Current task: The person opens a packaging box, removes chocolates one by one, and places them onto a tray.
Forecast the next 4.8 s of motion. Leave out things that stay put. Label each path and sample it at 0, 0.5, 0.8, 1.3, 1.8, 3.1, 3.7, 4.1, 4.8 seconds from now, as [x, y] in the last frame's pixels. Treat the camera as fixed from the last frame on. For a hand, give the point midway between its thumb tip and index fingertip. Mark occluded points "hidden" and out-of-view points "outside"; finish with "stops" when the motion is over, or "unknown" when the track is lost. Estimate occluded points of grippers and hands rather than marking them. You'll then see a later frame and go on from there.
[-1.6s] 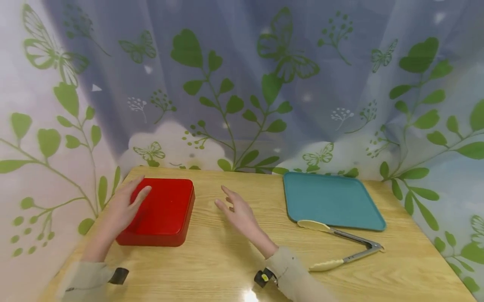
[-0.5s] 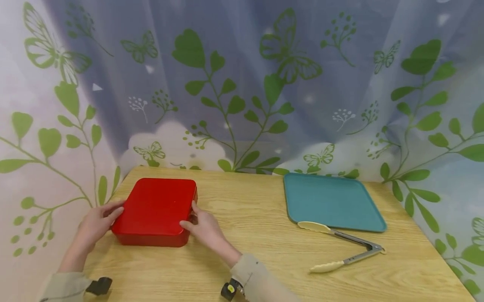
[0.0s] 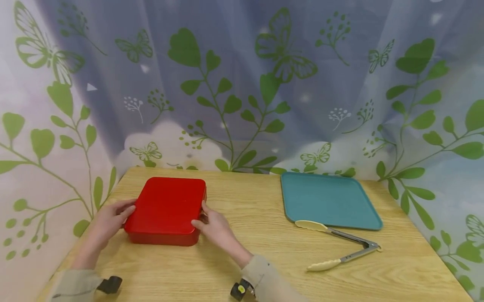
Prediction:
red square box with compartments: [163, 238] [184, 236] [197, 235] [219, 235] [237, 236] [253, 242] stops
red square lid: [167, 205] [188, 203] [199, 203] [220, 202] [238, 204] [254, 209] stops
left hand: [142, 202] [163, 200] [175, 199] [196, 200] [211, 202] [218, 200] [222, 205] stops
right hand: [200, 208] [219, 207] [231, 207] [251, 208] [268, 209] [288, 203] [285, 206] stops

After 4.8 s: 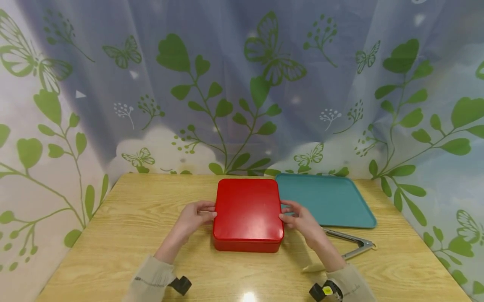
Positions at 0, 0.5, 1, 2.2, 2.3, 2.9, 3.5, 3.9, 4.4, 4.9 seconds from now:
red square lid: [248, 209] [249, 206] [249, 201] [249, 207] [249, 208] [231, 206] [173, 208] [158, 219] [157, 227] [161, 227]
left hand: [217, 207] [217, 202] [217, 194] [219, 198] [219, 199] [200, 201] [147, 205] [133, 215] [132, 221] [136, 221]
right hand: [278, 206] [280, 199] [281, 193] [281, 197] [281, 198] [263, 200] [208, 203] [192, 212] [192, 219] [193, 218]

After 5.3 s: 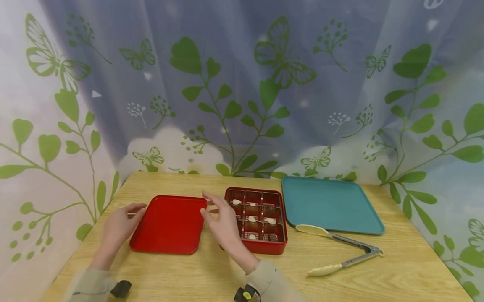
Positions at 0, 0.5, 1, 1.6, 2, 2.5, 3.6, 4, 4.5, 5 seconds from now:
metal tongs with cream tips: [342, 249] [342, 249] [342, 249] [342, 249] [340, 249] [341, 232] [310, 199] [290, 184] [261, 173] [243, 171]
left hand: [152, 205] [192, 194] [225, 203] [230, 207] [232, 207] [232, 207] [233, 210] stops
right hand: [203, 198] [255, 186] [312, 201] [325, 242] [321, 243] [316, 223] [282, 194] [264, 185] [246, 182] [237, 185]

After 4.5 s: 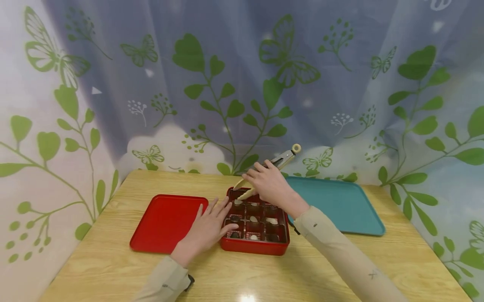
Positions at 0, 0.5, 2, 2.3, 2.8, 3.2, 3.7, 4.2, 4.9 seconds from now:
metal tongs with cream tips: [265, 173] [246, 171] [312, 174] [337, 182] [335, 189] [335, 188] [336, 188] [313, 187] [277, 174]
white heart-shaped chocolate: [238, 202] hidden [268, 179] [296, 181] [297, 190] stops
right hand: [248, 182] [238, 185] [286, 171] [307, 176] [307, 185] [308, 182] [308, 179] [284, 182] [260, 185]

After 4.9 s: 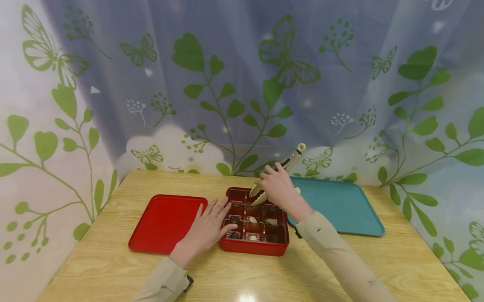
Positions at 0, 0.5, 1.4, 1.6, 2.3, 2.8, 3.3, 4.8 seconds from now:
metal tongs with cream tips: [277, 174] [270, 178] [305, 187] [320, 184] [355, 186] [353, 188] [356, 188] [286, 176]
white heart-shaped chocolate: [254, 204] [253, 204] [260, 189] [274, 183] [314, 189] [314, 193] stops
right hand: [260, 185] [256, 189] [279, 182] [292, 178] [325, 184] [323, 186] [325, 182] [274, 186]

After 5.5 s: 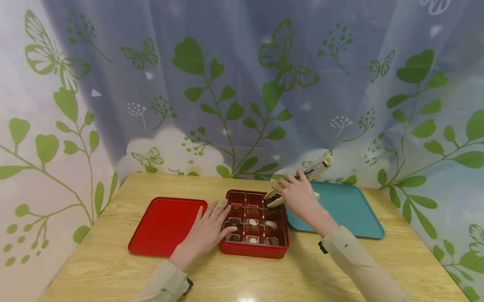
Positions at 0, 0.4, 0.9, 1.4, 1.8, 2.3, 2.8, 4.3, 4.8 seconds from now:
metal tongs with cream tips: [297, 182] [317, 190] [362, 195] [385, 200] [378, 197] [379, 198] [361, 190] [255, 191] [254, 195]
dark heart-shaped chocolate: [267, 202] [276, 196] [313, 186] [339, 195] [334, 196] stops
right hand: [276, 190] [290, 188] [332, 186] [351, 193] [343, 190] [345, 189] [329, 180] [239, 203] [238, 206]

